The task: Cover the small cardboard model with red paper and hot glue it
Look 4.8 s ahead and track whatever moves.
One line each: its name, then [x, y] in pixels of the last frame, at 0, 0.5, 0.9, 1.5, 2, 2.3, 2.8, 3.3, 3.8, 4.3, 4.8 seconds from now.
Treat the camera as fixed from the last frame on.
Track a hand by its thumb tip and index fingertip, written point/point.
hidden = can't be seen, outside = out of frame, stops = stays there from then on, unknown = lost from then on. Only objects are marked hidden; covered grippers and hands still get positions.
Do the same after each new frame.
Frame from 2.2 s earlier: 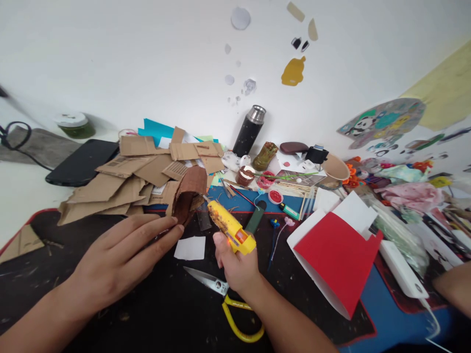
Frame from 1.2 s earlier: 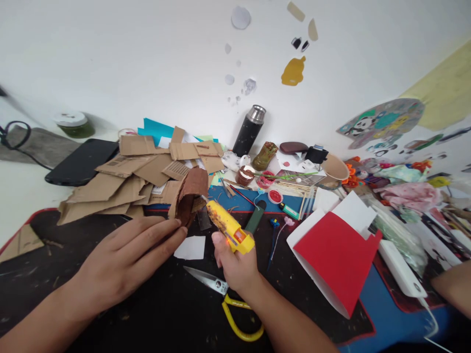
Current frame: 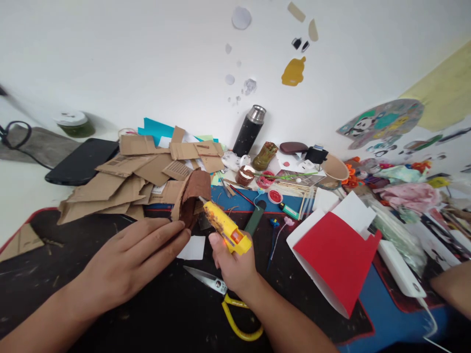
yellow hot glue gun: [226, 227] [224, 229] [223, 228] [221, 229] [218, 230] [216, 230] [215, 231] [215, 232] [218, 230] [214, 232] [212, 233]
right hand: [208, 232]/[216, 256] [207, 234]/[216, 259] [205, 234]/[215, 259] [203, 235]/[213, 258] [199, 236]/[212, 258] [198, 237]/[211, 258] [197, 238]/[212, 256] [197, 240]/[209, 255] [199, 237]/[213, 258] [196, 241]/[209, 255] [194, 243]/[207, 256]

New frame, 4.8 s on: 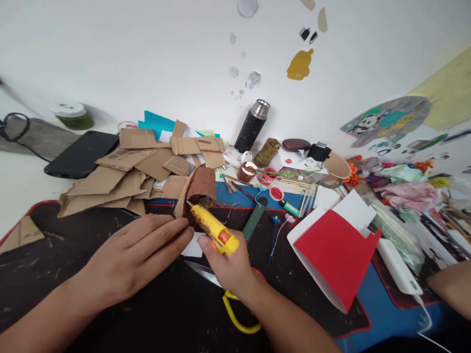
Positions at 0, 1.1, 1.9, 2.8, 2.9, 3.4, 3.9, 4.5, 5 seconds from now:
small brown cardboard boat model: [194, 192] [194, 191] [191, 190] [148, 163] [149, 162] [157, 167] [162, 171] [169, 176] [168, 178]
yellow hot glue gun: [213, 228] [210, 230] [210, 228] [201, 226] [202, 223] [217, 209] [203, 215] [187, 208] [187, 208]
small red paper piece with white back: [193, 247] [193, 247] [193, 247] [193, 247] [193, 247] [193, 247] [193, 247] [186, 236] [187, 228]
left hand: [165, 246]/[192, 235] [162, 246]/[193, 237] [159, 239]/[190, 231] [121, 181]/[130, 180] [121, 182]/[131, 183] [132, 186]/[141, 187] [136, 191]/[146, 193] [143, 195]/[155, 196] [144, 198]/[158, 199]
right hand: [195, 238]/[208, 251] [192, 238]/[201, 250] [192, 234]/[194, 244] [194, 229]/[199, 225] [197, 226]/[202, 219] [214, 212]/[218, 202] [205, 218]/[212, 204] [196, 250]/[197, 232] [199, 234]/[200, 228]

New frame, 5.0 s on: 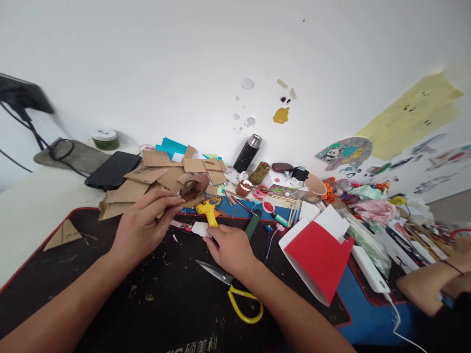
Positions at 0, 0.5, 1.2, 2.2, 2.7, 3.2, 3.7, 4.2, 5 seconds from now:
small brown cardboard boat model: [193, 188] [202, 192] [220, 208] [222, 212] [222, 212] [222, 212] [222, 213] [223, 212] [221, 209]
small red paper piece with white back: [201, 229] [219, 243] [229, 242] [232, 221] [229, 219] [227, 217] [228, 217] [228, 216] [229, 206]
left hand: [176, 202]/[184, 204] [177, 207]/[185, 208] [193, 232]/[208, 232] [190, 247]/[215, 244] [190, 251]/[217, 246] [191, 247]/[215, 245] [193, 245]/[215, 244] [195, 242]/[217, 242] [198, 240]/[210, 240]
right hand: [205, 239]/[206, 235] [217, 231]/[226, 244] [225, 255]/[231, 250] [230, 225]/[234, 229] [225, 222]/[231, 228] [221, 221]/[226, 225] [223, 220]/[228, 219] [224, 219]/[230, 218] [225, 228]/[227, 220]

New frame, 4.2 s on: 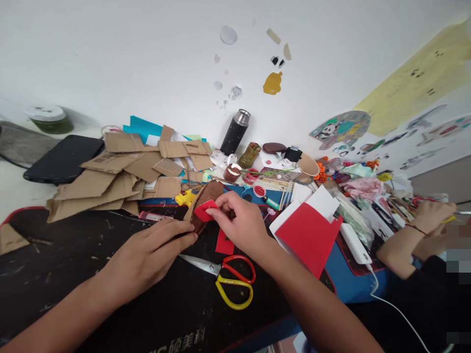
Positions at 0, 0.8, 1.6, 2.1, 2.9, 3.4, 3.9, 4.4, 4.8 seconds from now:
small brown cardboard boat model: [205, 203] [202, 200] [215, 203] [204, 201] [201, 218] [202, 222] [200, 225] [197, 225] [193, 218]
small red paper piece with white back: [205, 211] [201, 201] [204, 195] [189, 189] [197, 228] [200, 230] [199, 232] [197, 228] [195, 216]
left hand: [173, 239]/[198, 237] [175, 237]/[189, 237] [176, 211]/[175, 202] [192, 207]/[182, 186] [186, 231]/[182, 212] [185, 231]/[195, 210] [187, 233]/[196, 215] [194, 234]/[193, 215] [197, 232]/[186, 202]
right hand: [207, 210]/[214, 209] [207, 222]/[212, 210] [250, 188]/[234, 194] [254, 199]/[237, 197] [203, 234]/[202, 205] [205, 234]/[197, 209] [201, 234]/[196, 213] [197, 237]/[194, 212] [189, 234]/[194, 206]

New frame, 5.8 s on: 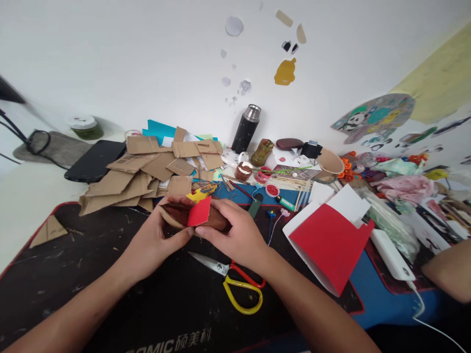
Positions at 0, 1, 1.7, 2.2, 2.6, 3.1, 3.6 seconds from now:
small brown cardboard boat model: [198, 218] [197, 220] [197, 220] [197, 220] [197, 222] [198, 223] [199, 228]
small red paper piece with white back: [199, 213] [199, 217] [200, 216] [200, 217] [199, 219] [200, 222] [201, 227]
left hand: [202, 226]/[188, 204] [199, 235]/[193, 208] [198, 226]/[193, 208] [197, 226]/[194, 209] [198, 229]/[194, 212] [198, 233]/[193, 214] [194, 246]/[198, 218]
right hand: [192, 229]/[198, 206] [191, 236]/[198, 211] [193, 235]/[197, 210] [191, 235]/[197, 210] [190, 239]/[198, 211] [191, 239]/[200, 211] [195, 244]/[202, 216]

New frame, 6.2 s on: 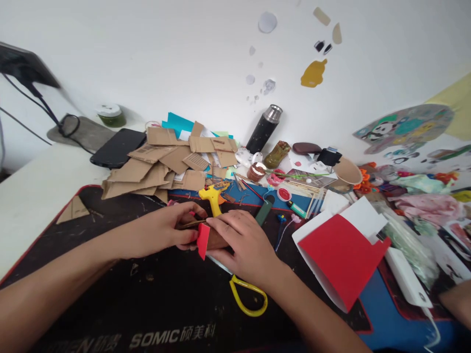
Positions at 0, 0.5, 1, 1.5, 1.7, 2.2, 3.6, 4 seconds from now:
small red paper piece with white back: [203, 240] [201, 242] [204, 235] [202, 229] stops
left hand: [206, 237]/[207, 224] [204, 238]/[205, 226] [202, 230]/[212, 215] [205, 232]/[213, 211] [208, 234]/[214, 210] [210, 224]/[212, 214] stops

